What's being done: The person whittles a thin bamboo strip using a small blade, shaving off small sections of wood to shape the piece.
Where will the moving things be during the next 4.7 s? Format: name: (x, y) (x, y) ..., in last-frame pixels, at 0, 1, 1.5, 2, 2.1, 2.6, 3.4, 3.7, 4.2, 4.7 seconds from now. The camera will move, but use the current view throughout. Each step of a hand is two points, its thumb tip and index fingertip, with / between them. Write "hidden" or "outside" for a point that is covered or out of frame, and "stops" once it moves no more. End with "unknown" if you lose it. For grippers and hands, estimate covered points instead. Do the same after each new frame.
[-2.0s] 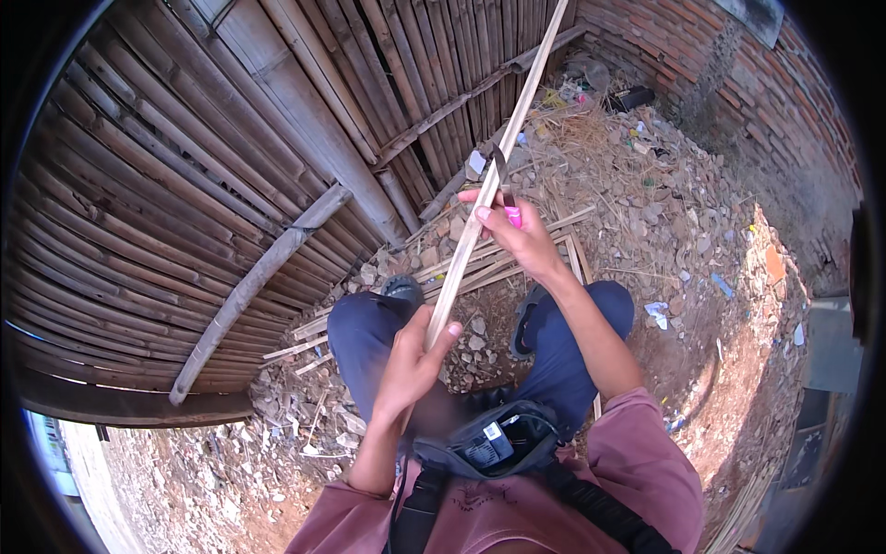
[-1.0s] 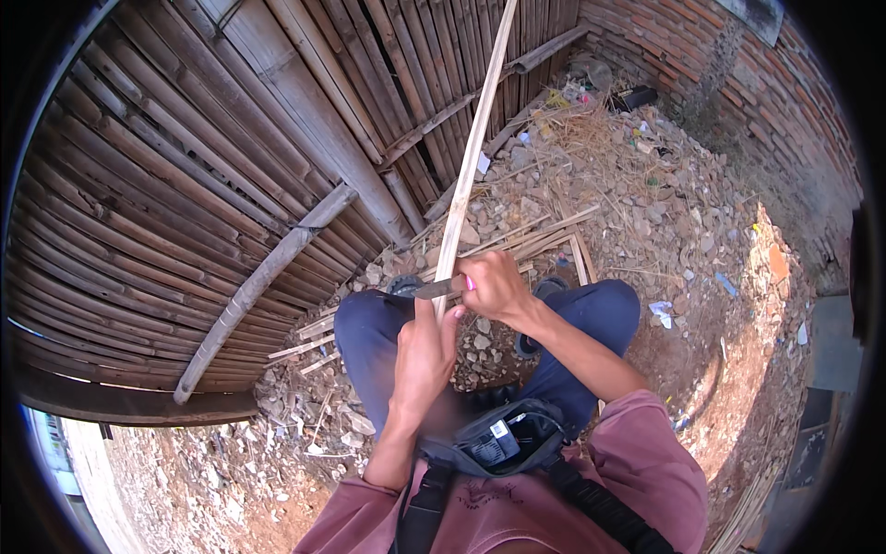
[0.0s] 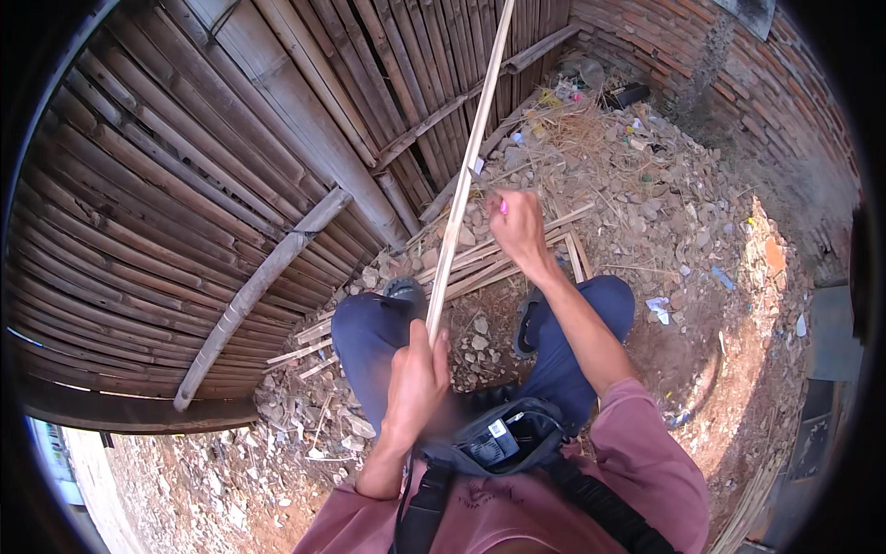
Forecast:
long thin bamboo strip: (465, 180) (469, 206) (460, 174) (474, 177) (470, 177) (453, 178) (459, 176) (461, 181) (469, 180) (480, 176)
small knife with pink handle: (491, 195) (467, 238) (443, 277) (455, 273) (446, 284) (441, 270) (447, 264) (461, 234) (462, 245) (456, 273)
left hand: (444, 336)/(432, 342) (439, 312)/(422, 305) (428, 302)/(428, 307) (451, 317)/(436, 308) (450, 316)/(433, 312) (437, 309)/(425, 310) (433, 311)/(424, 314) (433, 320)/(425, 323) (453, 312)/(435, 325) (436, 300)/(434, 313)
right hand: (488, 221)/(480, 221) (448, 249)/(437, 247) (455, 275)/(451, 274) (463, 271)/(461, 270) (455, 283)/(454, 279) (453, 273)/(450, 269) (455, 267)/(455, 265) (473, 240)/(472, 244) (470, 245)/(463, 243) (462, 266)/(462, 269)

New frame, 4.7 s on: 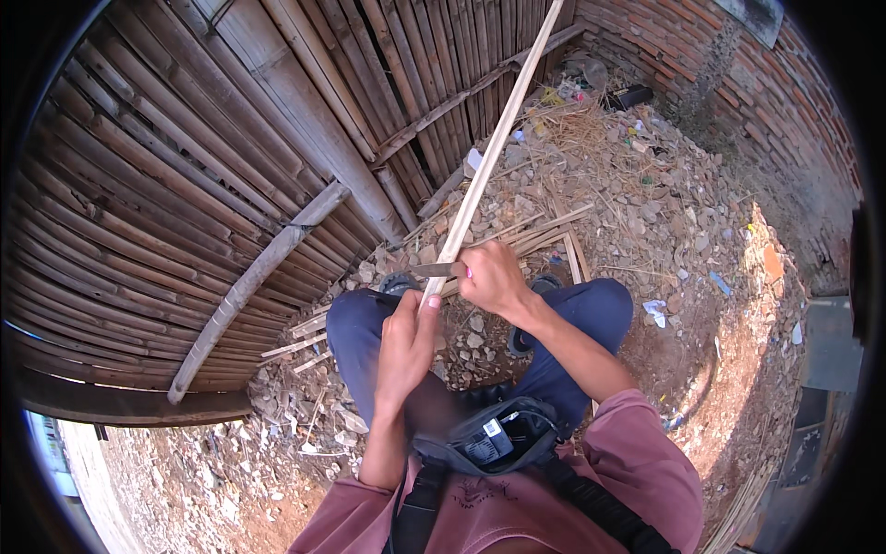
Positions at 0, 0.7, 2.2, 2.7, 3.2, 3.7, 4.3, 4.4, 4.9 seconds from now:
long thin bamboo strip: (483, 173) (475, 175) (458, 175) (472, 175) (491, 194) (467, 248) (401, 301) (397, 306) (423, 299)
small knife with pink handle: (455, 270) (452, 271) (461, 284) (450, 296) (492, 244) (497, 236) (444, 270) (445, 274) (451, 303)
left hand: (435, 298)/(432, 310) (435, 301)/(432, 314) (420, 310)/(423, 320) (436, 318)/(425, 306) (451, 320)/(437, 300) (366, 401)/(343, 359) (241, 482)/(302, 453) (234, 474)/(295, 444) (286, 515)/(378, 442)
right hand: (461, 263)/(461, 266) (454, 263)/(460, 267) (453, 295)/(466, 280) (453, 285)/(451, 276) (466, 251)/(442, 252) (479, 231)/(460, 239) (428, 265)/(413, 282) (430, 270)/(416, 291) (445, 308)/(447, 319)

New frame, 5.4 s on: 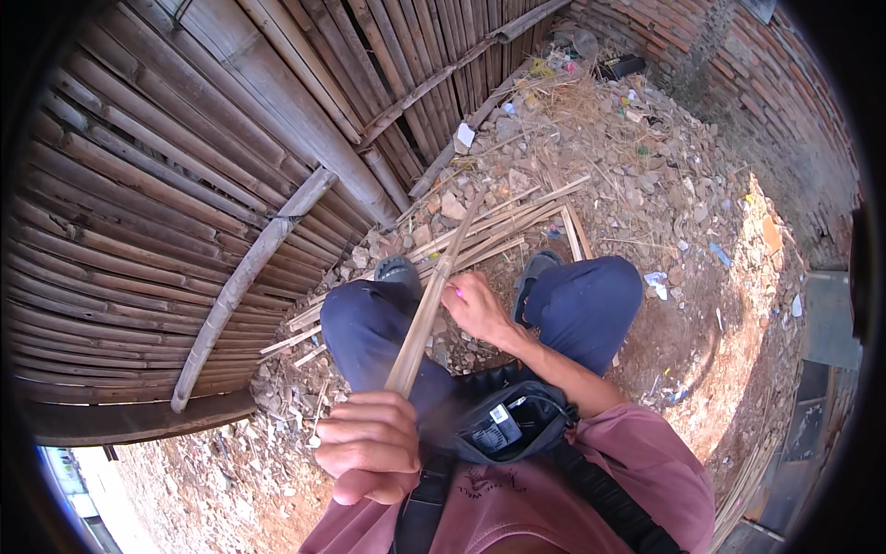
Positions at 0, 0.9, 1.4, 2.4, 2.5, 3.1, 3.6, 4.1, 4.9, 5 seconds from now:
small knife with pink handle: (451, 285) (448, 274) (458, 264) (454, 265) (456, 266) (456, 262) (452, 263) (452, 277) (454, 259) (445, 266)
left hand: (324, 505)/(407, 462) (372, 441)/(408, 440) (398, 426)/(419, 429) (427, 432)/(418, 432) (429, 429)/(417, 431) (447, 413)/(421, 423) (426, 409)/(407, 422) (361, 379)/(404, 407) (326, 379)/(385, 417) (323, 379)/(383, 415)
right hand: (444, 283)/(453, 295) (447, 276)/(457, 288) (453, 272)/(454, 275) (450, 275)/(458, 283) (454, 272)/(460, 281) (457, 271)/(460, 275) (456, 270)/(461, 280) (444, 281)/(449, 288) (455, 263)/(460, 275) (448, 275)/(453, 286)

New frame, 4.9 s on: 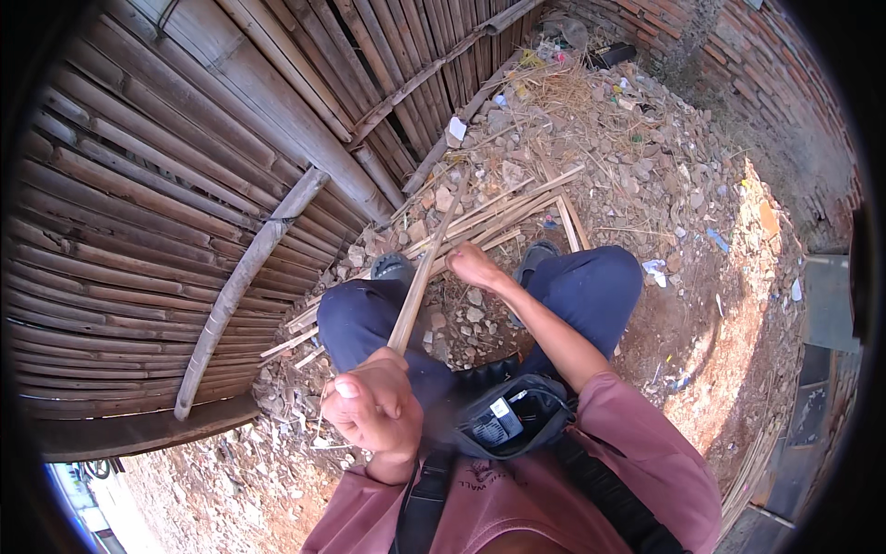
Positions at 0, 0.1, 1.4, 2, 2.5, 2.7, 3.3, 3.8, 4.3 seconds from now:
long thin bamboo strip: (422, 271) (417, 275) (409, 272) (402, 276) (404, 279) (416, 271) (459, 223) (478, 173) (474, 157)
small knife with pink handle: (448, 255) (440, 262) (443, 244) (440, 241) (452, 228) (468, 218) (490, 198) (465, 304) (461, 320)
left hand: (322, 385)/(384, 419) (319, 385)/(381, 417) (314, 370)/(362, 408) (302, 365)/(351, 404) (339, 459)/(365, 449) (317, 506)/(348, 473) (425, 333)/(408, 330) (442, 328)/(448, 322) (408, 331)/(437, 337)
right hand: (450, 259)/(456, 271) (443, 272)/(449, 282) (446, 244)/(454, 257) (442, 246)/(448, 256) (436, 219)/(423, 225) (448, 209)/(436, 216) (455, 222)/(446, 216) (465, 318)/(477, 292) (460, 336)/(473, 313)

